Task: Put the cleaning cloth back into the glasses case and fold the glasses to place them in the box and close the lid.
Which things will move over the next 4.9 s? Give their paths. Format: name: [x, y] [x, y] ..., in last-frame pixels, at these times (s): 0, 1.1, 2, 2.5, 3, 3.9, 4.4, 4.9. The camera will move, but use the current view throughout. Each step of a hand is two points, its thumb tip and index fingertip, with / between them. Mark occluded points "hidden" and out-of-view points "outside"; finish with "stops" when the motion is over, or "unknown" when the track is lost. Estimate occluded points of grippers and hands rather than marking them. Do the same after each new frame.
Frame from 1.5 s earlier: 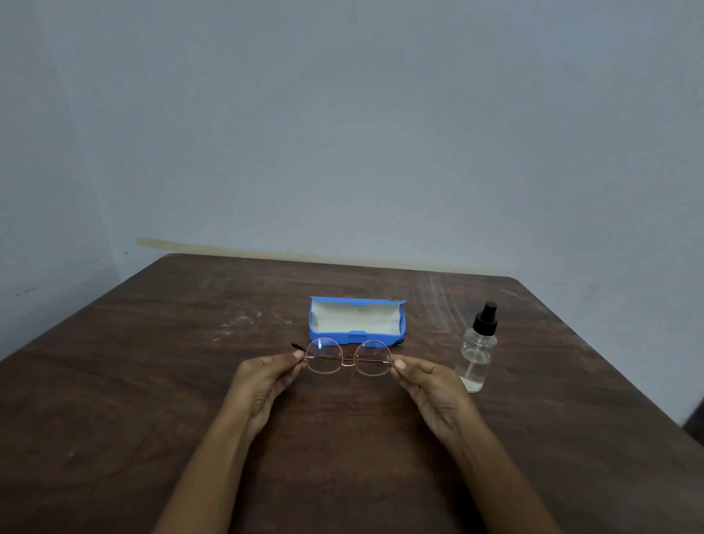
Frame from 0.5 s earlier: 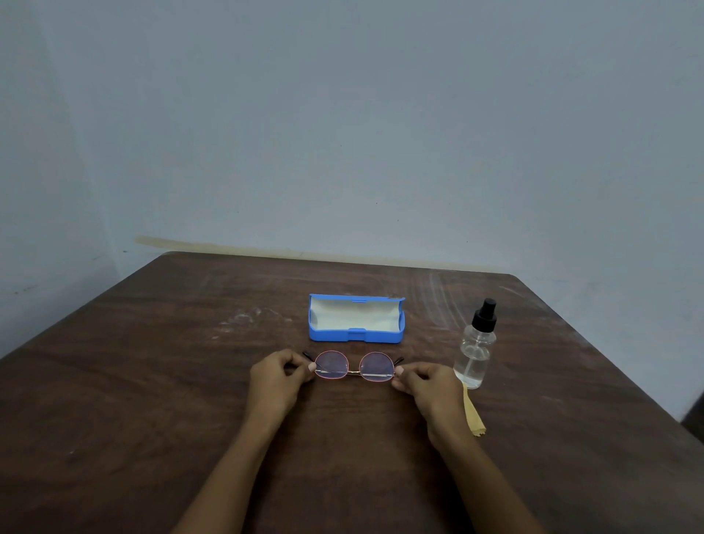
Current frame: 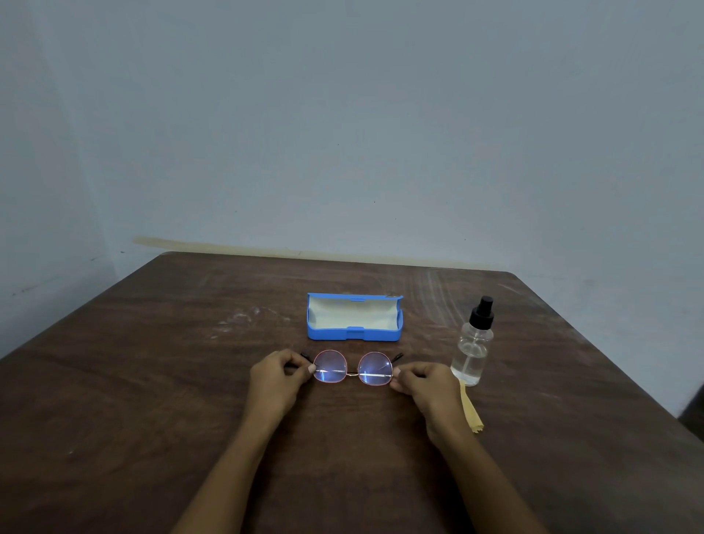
yellow cleaning cloth: [470, 410] [470, 410] [463, 405] [458, 407] [460, 395] [376, 346] [357, 322] [353, 317]
left hand: [311, 365]/[311, 369] [313, 345]/[307, 350] [467, 416]/[460, 400] [454, 396]/[454, 395] [449, 357]/[454, 366] [346, 321]/[343, 323] [318, 306]/[307, 306] [317, 304]/[316, 299]
right hand: [398, 372]/[388, 371] [414, 356]/[404, 355] [481, 402]/[467, 391] [476, 404]/[465, 394] [460, 380]/[458, 377] [407, 353]/[407, 337] [397, 322]/[400, 315] [393, 312]/[388, 310]

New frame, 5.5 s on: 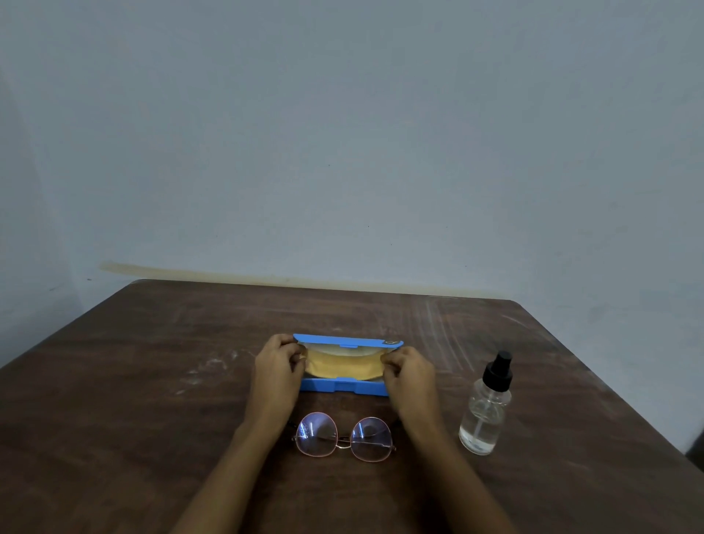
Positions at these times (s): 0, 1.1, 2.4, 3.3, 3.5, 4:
round wire-frame glasses: [344, 438] [344, 438] [344, 438] [354, 416] [356, 407] [361, 416]
left hand: [301, 356]/[302, 341] [301, 355]/[307, 347] [286, 432]/[292, 414] [296, 421]/[299, 428] [307, 372]/[314, 374] [391, 333]/[380, 330]
right hand: [391, 360]/[384, 350] [392, 357]/[385, 365] [404, 456]/[396, 441] [410, 402]/[404, 402] [409, 381]/[403, 381] [385, 354]/[382, 349]

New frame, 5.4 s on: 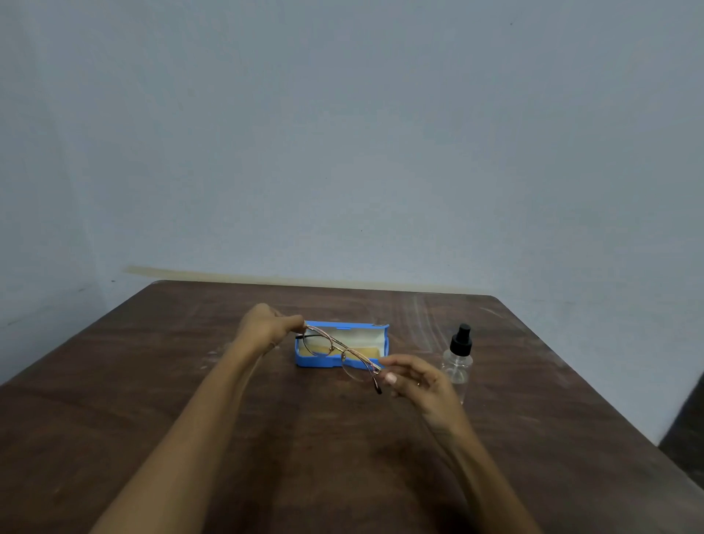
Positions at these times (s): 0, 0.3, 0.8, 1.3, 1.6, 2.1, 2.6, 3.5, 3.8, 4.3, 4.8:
left hand: [306, 324]/[294, 340] [303, 334]/[295, 346] [298, 345]/[291, 356] [294, 341]/[300, 338] [296, 333]/[301, 330] [301, 330]/[302, 326] [302, 327]/[300, 322] [306, 334]/[306, 331] [307, 335]/[308, 330] [291, 314]/[289, 305] [300, 324]/[305, 324]
right hand: [382, 379]/[379, 362] [382, 371]/[377, 360] [375, 358]/[369, 351] [374, 349]/[368, 343] [375, 348]/[372, 342] [377, 341]/[375, 336] [375, 339]/[373, 333] [378, 345]/[373, 343] [377, 344]/[372, 341] [396, 324]/[394, 323] [378, 330]/[380, 331]

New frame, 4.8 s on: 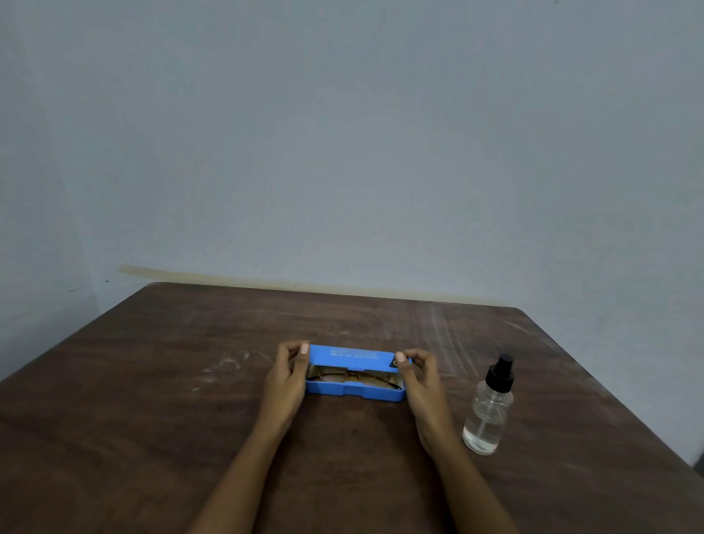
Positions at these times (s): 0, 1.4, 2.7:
blue glasses case: [354, 373] [355, 376] [367, 416]
left hand: [307, 344]/[312, 343] [327, 364]/[314, 347] [342, 438]/[314, 378]
right hand: [398, 353]/[398, 353] [393, 372]/[383, 353] [438, 417]/[429, 392]

